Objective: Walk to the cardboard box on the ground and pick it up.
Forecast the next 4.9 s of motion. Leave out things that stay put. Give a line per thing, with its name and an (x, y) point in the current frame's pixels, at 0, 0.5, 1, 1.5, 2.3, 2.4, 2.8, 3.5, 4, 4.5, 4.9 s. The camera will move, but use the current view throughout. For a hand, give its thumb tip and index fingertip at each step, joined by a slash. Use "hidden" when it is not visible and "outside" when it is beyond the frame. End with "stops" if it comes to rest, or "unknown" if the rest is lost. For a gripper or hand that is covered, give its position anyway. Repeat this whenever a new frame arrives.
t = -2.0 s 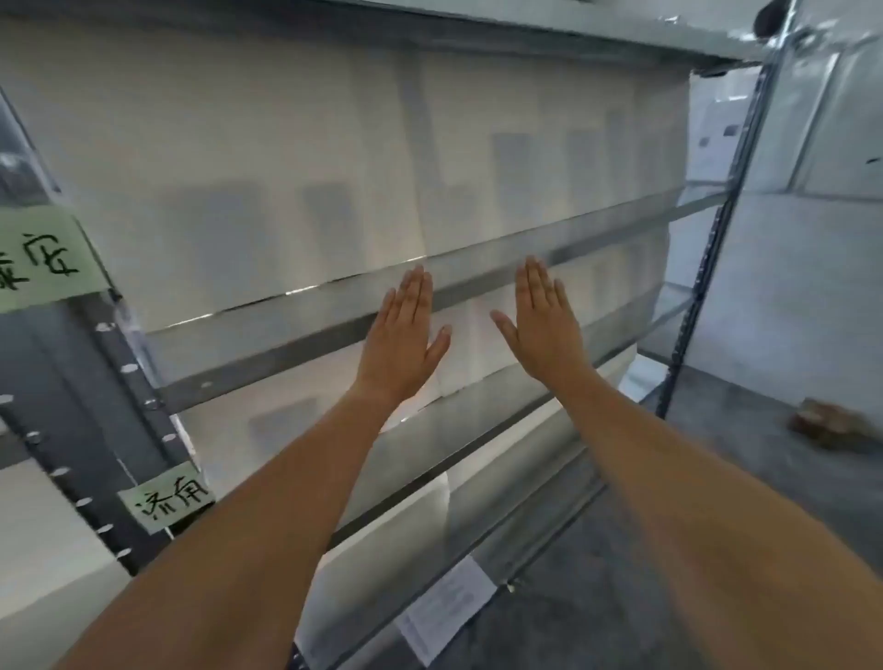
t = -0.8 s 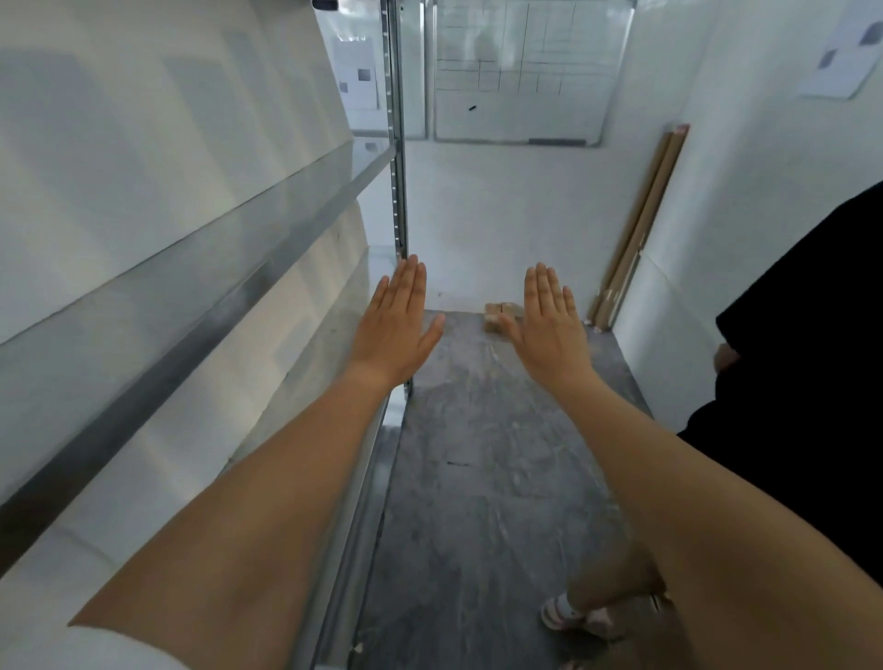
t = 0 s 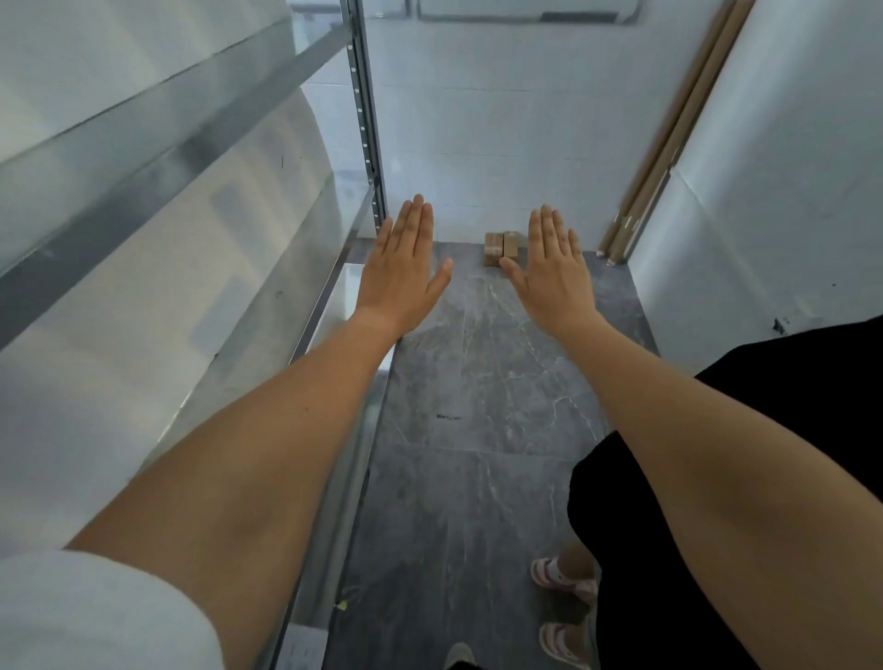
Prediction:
left hand: (446, 258)/(422, 204) (443, 210)/(425, 165) (424, 186)/(410, 149) (462, 170)/(451, 142) (493, 155)/(482, 133) (492, 149)/(481, 128) (494, 135)/(484, 116) (521, 123)/(509, 114) (518, 120)/(507, 112) (524, 129)/(516, 120) (530, 136)/(522, 131)
right hand: (507, 258)/(542, 211) (500, 230)/(530, 194) (477, 206)/(504, 179) (503, 190)/(526, 168) (527, 168)/(546, 151) (526, 161)/(545, 143) (524, 148)/(541, 132) (540, 136)/(553, 127) (534, 131)/(544, 123) (542, 135)/(551, 130) (544, 144)/(551, 142)

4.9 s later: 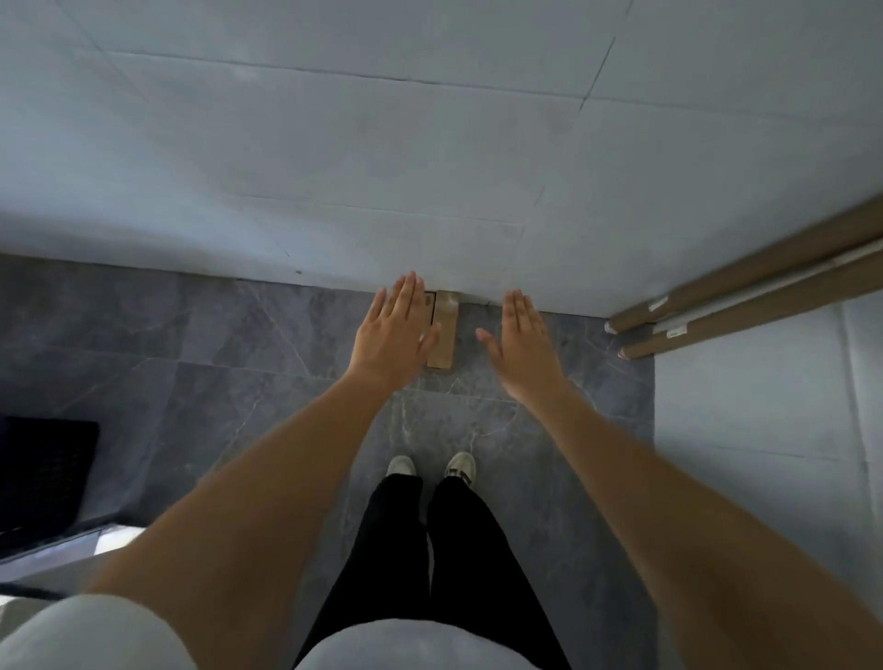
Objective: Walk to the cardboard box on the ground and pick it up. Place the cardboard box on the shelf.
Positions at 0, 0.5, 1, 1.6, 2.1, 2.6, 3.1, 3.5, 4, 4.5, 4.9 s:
long cardboard box with green note: (444, 330) (444, 330) (444, 330) (445, 331) (445, 329) (435, 297) (400, 192) outside hidden hidden hidden
left hand: (435, 322)/(415, 276) (437, 319)/(423, 296) (430, 332)/(424, 324) (434, 317)/(433, 308) (433, 313)/(436, 302) (412, 270)/(414, 252) (347, 145)/(349, 100) unknown
right hand: (482, 328)/(514, 293) (466, 324)/(484, 307) (450, 333)/(465, 331) (446, 312)/(453, 314) (452, 310)/(459, 311) (439, 259)/(449, 259) (413, 118)/(431, 116) unknown

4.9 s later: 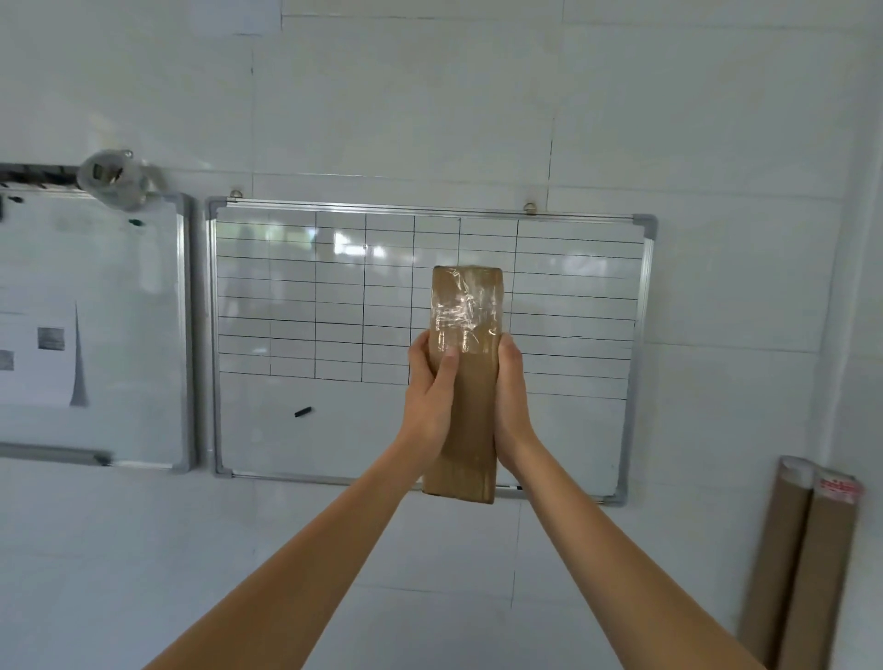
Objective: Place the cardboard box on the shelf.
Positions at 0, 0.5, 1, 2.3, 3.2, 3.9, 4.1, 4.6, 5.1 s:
long cardboard box with green note: (465, 384) (474, 385) (474, 398) (495, 383) (485, 397) (472, 406) (471, 412) (469, 449) (469, 402)
left hand: (452, 346)/(441, 328) (469, 351)/(441, 344) (445, 346)/(452, 364) (477, 352)/(483, 347) (468, 352)/(451, 344) (437, 375)/(449, 373) (437, 380)/(452, 381) (441, 406)/(456, 420) (397, 410)/(412, 413)
right hand: (500, 328)/(476, 338) (517, 329)/(514, 344) (511, 345)/(488, 371) (536, 352)/(482, 357) (490, 367)/(533, 346) (504, 353)/(482, 364) (503, 361)/(487, 370) (512, 364)/(510, 371) (533, 371)/(545, 386)

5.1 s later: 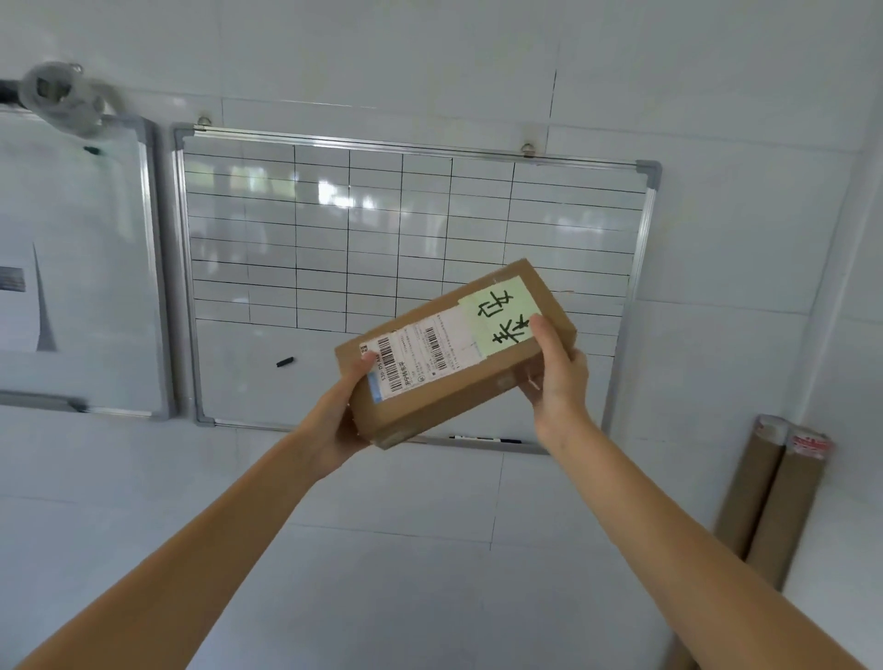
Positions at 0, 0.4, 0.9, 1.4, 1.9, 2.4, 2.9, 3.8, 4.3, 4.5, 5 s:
long cardboard box with green note: (455, 352) (437, 382) (446, 342) (435, 330) (480, 347) (467, 359) (382, 395) (92, 495) outside outside hidden
left hand: (379, 358)/(396, 363) (364, 350)/(370, 356) (353, 312)/(341, 333) (392, 325)/(395, 325) (449, 309)/(449, 313) (430, 318)/(420, 289) (335, 353)/(332, 322) outside/(19, 423) outside outside unknown
right hand: (524, 322)/(535, 338) (495, 366)/(496, 372) (504, 337)/(520, 351) (473, 360)/(512, 383) (496, 322)/(511, 295) (501, 317)/(496, 303) (429, 336)/(400, 341) (132, 409)/(132, 413) outside outside unknown

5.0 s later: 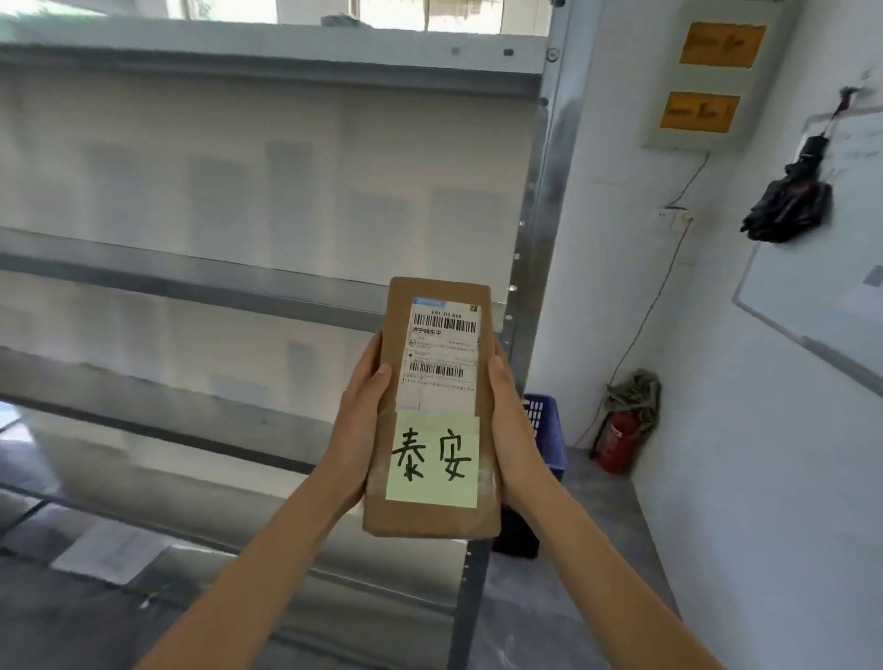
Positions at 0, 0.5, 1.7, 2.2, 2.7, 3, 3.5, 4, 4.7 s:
long cardboard box with green note: (436, 407) (241, 390) (17, 335) outside outside outside outside outside outside
left hand: (393, 365)/(402, 333) (190, 355)/(192, 325) outside unknown
right hand: (485, 365)/(461, 363) (286, 340)/(269, 337) (35, 286)/(13, 278) unknown

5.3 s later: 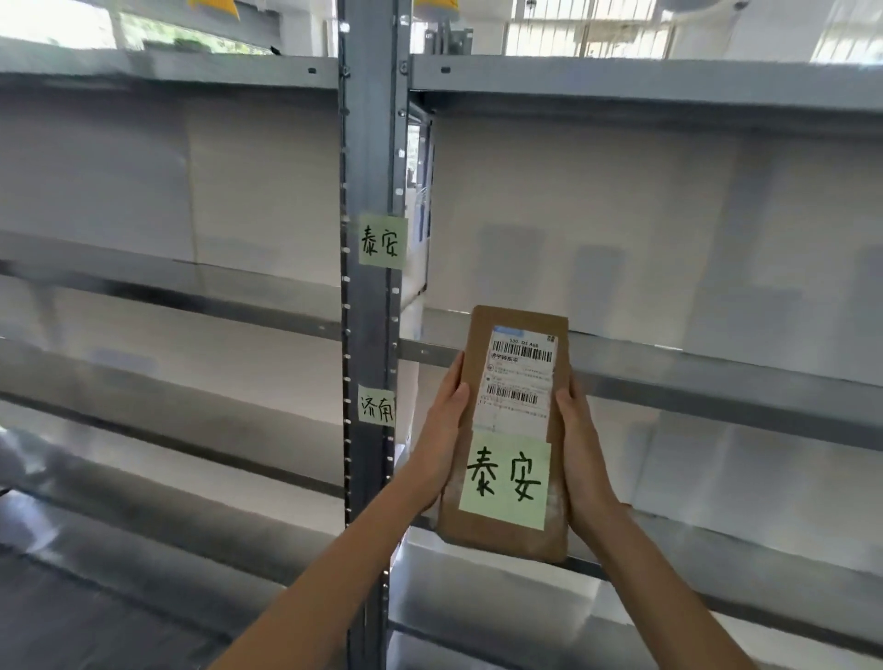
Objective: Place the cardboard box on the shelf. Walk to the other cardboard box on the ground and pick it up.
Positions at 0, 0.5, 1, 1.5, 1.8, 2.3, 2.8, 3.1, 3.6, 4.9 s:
long cardboard box with green note: (508, 434) (515, 385) (514, 351) (513, 328) (508, 322) (518, 321) (518, 321) (518, 321) hidden hidden
left hand: (473, 383)/(476, 359) (469, 395)/(451, 388) (447, 306)/(460, 325) (444, 292)/(457, 302) (449, 286)/(459, 299) (492, 280)/(468, 247) (694, 406)/(659, 348) outside outside unknown
right hand: (553, 389)/(542, 369) (561, 348)/(582, 354) (603, 328)/(595, 327) (591, 314)/(581, 316) (581, 308)/(574, 315) (610, 310)/(638, 299) (759, 428)/(827, 389) outside outside unknown

